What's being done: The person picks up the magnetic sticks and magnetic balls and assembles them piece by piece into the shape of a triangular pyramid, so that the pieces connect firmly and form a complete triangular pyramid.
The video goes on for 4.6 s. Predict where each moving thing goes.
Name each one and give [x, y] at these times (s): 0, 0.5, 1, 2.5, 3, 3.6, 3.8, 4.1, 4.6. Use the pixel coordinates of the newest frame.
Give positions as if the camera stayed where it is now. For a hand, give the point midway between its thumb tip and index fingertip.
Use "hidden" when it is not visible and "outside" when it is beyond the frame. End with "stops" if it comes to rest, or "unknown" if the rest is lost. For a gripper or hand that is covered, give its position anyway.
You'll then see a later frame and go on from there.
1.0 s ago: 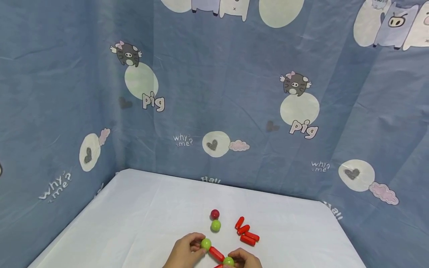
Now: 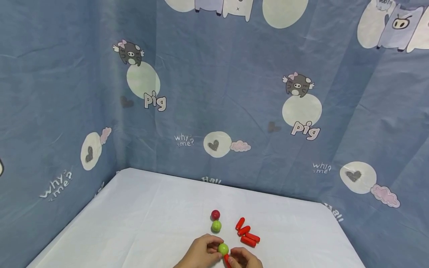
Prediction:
green magnetic ball: [223, 249] [230, 252] [232, 257] stops
left hand: [217, 247] [222, 250] [222, 246] [230, 224] stops

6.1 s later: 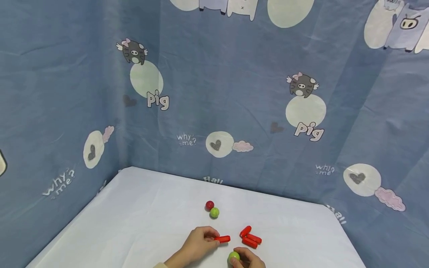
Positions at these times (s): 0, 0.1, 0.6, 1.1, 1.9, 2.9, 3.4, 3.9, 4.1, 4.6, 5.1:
red magnetic stick: [223, 239] [221, 241] [219, 251] [219, 259] stops
left hand: [213, 239] [213, 241] [210, 250] [209, 258] stops

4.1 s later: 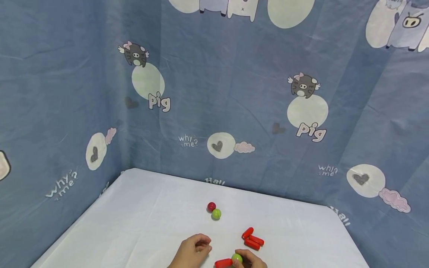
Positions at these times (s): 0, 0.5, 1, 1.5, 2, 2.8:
left hand: [206, 243] [205, 227] [206, 221] [208, 216] [209, 214] [212, 211]

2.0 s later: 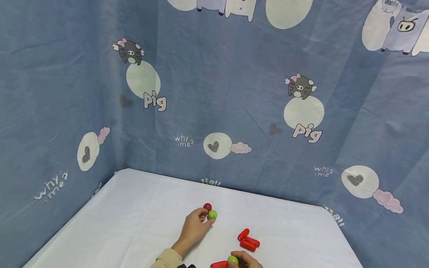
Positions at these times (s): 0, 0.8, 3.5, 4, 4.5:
green magnetic ball: [212, 215] [212, 214] [204, 247] [204, 253] [204, 260]
left hand: [205, 215] [207, 213] [201, 244] [199, 250] [198, 258]

